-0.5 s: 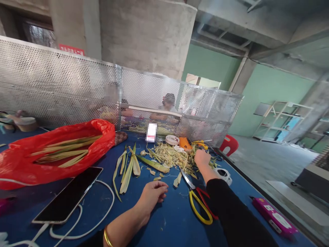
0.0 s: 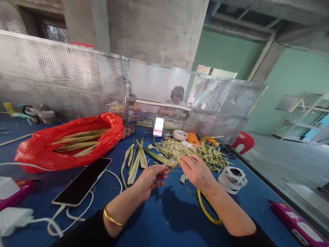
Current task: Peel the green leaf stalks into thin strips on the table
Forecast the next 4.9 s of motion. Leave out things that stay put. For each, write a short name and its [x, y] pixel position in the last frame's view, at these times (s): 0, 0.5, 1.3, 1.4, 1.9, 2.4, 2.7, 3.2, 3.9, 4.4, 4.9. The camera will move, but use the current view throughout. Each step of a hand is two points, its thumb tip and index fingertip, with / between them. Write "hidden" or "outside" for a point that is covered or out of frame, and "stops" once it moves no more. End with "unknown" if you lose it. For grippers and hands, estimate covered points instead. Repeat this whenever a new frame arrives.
small green leaf stalk piece: [175, 166] [168, 173] [171, 172] [171, 173] [170, 171] [170, 174] [170, 175] [165, 167] [165, 172] [167, 172] [169, 174]
left hand: [168, 167]/[168, 171] [172, 172]/[170, 172] [172, 170]/[170, 172] [172, 170]/[170, 172] [173, 172]/[168, 175] [173, 172]/[169, 176] [173, 171]/[168, 175] [169, 167]/[164, 171] [171, 171]/[166, 176] [173, 170]/[166, 176] [174, 171]/[172, 177]
right hand: [184, 164]/[179, 162] [178, 172]/[171, 166] [173, 176]/[171, 180] [173, 177]/[171, 181] [174, 180]/[174, 186] [173, 182]/[174, 186] [174, 180]/[173, 185] [176, 179]/[175, 185] [170, 186]/[169, 193] [170, 178]/[173, 184] [173, 177]/[176, 183]

